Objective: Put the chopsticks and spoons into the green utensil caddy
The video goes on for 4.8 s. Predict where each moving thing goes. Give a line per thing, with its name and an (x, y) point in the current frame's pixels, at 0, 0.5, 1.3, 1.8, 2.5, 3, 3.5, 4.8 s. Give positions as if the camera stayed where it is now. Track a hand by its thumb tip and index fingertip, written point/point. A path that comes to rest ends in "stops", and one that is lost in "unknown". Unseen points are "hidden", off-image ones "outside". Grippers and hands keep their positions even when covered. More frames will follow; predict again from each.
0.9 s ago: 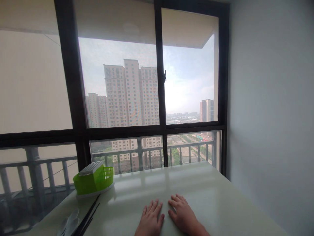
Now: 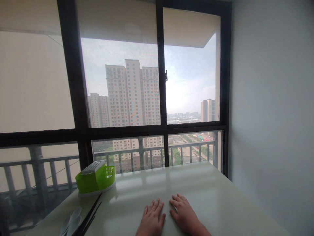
left hand: (164, 215)/(164, 203) (164, 215)/(164, 203) (164, 215)/(164, 203) (128, 187)/(126, 180) (92, 206)/(94, 202) (76, 227)/(82, 221) (84, 232)/(85, 230) (161, 222)/(162, 213)
right hand: (172, 212)/(169, 202) (172, 211)/(169, 202) (172, 211)/(169, 202) (172, 211)/(169, 202) (173, 211)/(169, 203) (173, 212)/(170, 204) (173, 212)/(169, 203) (180, 197)/(178, 192)

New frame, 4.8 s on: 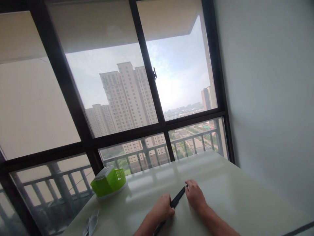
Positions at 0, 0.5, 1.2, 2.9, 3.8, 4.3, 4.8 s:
green utensil caddy: (109, 183) (109, 183) (109, 183) (109, 183) (134, 176) (146, 173) (180, 165)
white spoon: hidden hidden hidden (178, 206) (183, 212) stops
white spoon: hidden hidden hidden (185, 198) (186, 206) stops
left hand: (171, 211)/(172, 204) (167, 227)/(167, 211) (195, 213)/(193, 204) (196, 219)/(190, 199) unknown
right hand: (187, 188)/(185, 183) (181, 186)/(180, 190) (194, 194)/(194, 193) (195, 198)/(194, 199) (197, 193)/(200, 198) (196, 193)/(199, 198) (198, 190)/(200, 196)

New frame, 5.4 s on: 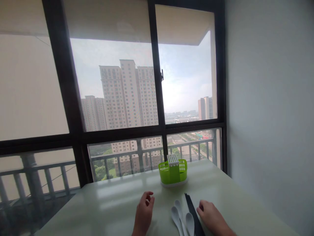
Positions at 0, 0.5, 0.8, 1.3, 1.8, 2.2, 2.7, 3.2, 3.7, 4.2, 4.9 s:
pair of black chopsticks: hidden hidden (203, 231) (202, 224) (203, 225) (207, 209) (203, 204) (200, 196) (177, 191) (171, 189) (166, 152)
left hand: (153, 197)/(153, 195) (152, 199)/(153, 199) (152, 199)/(153, 199) (152, 199)/(153, 200) (153, 199)/(154, 202) (153, 199)/(154, 204) (156, 201)/(156, 206) (159, 203)/(158, 210) (167, 211)/(173, 209) (167, 213)/(169, 212) (160, 203)/(160, 198)
right hand: (200, 208)/(200, 213) (197, 220)/(201, 221) (197, 219)/(200, 221) (200, 217)/(199, 214) (203, 218)/(201, 216) (206, 201)/(204, 201) (199, 194)/(201, 197) (196, 194)/(199, 196) (171, 189)/(176, 189) (165, 186)/(170, 186) (167, 141)/(169, 143)

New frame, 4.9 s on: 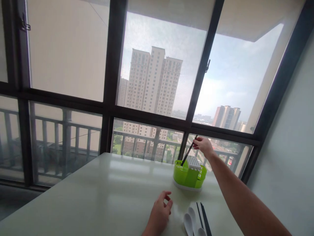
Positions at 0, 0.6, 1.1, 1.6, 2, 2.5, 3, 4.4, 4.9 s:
pair of black chopsticks: (189, 151) (184, 162) (183, 161) (183, 161) (184, 161) (184, 161) (184, 161) hidden hidden
pair of black chopsticks: (206, 220) (206, 220) (206, 220) (206, 220) (206, 220) (213, 234) (217, 226) (183, 157) (183, 159)
left hand: (172, 200)/(171, 195) (174, 204)/(174, 197) (174, 205)/(175, 199) (174, 204)/(176, 201) (173, 201)/(174, 198) (169, 200)/(171, 200) (172, 200)/(174, 202) (170, 207)/(173, 206) (171, 208)/(174, 211)
right hand: (193, 140)/(193, 142) (184, 155)/(187, 154) (182, 150)/(186, 151) unknown

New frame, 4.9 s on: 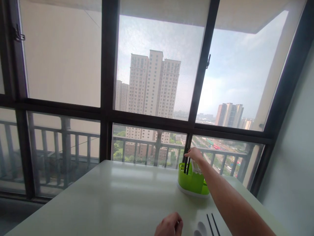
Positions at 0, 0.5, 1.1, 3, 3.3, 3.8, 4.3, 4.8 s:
pair of black chopsticks: (213, 226) (213, 226) (213, 226) (213, 226) (213, 226) (213, 226) outside outside
left hand: (178, 223)/(181, 226) (178, 223)/(182, 226) (178, 224)/(182, 227) (178, 223)/(183, 225) (178, 222)/(182, 225) (179, 219)/(181, 225) (178, 216)/(179, 222) (179, 216)/(179, 222)

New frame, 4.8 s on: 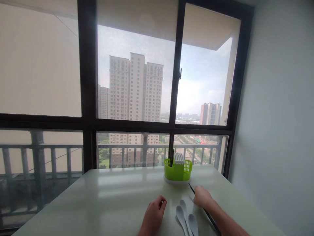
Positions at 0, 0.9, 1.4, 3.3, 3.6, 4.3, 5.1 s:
pair of black chopsticks: (205, 210) (168, 190) (172, 151) (172, 161) (172, 160) (173, 158) hidden
white spoon: (193, 225) (193, 225) (193, 225) (193, 225) (193, 225) (193, 225) (195, 191)
left hand: (165, 202)/(166, 206) (164, 205)/(166, 208) (162, 201)/(162, 193) (164, 207)/(166, 201) (164, 206)/(166, 201) (168, 210)/(170, 210) (163, 205)/(162, 215)
right hand: (199, 199)/(196, 197) (169, 187)/(168, 186) (173, 146)/(174, 148) (170, 156)/(170, 158) unknown

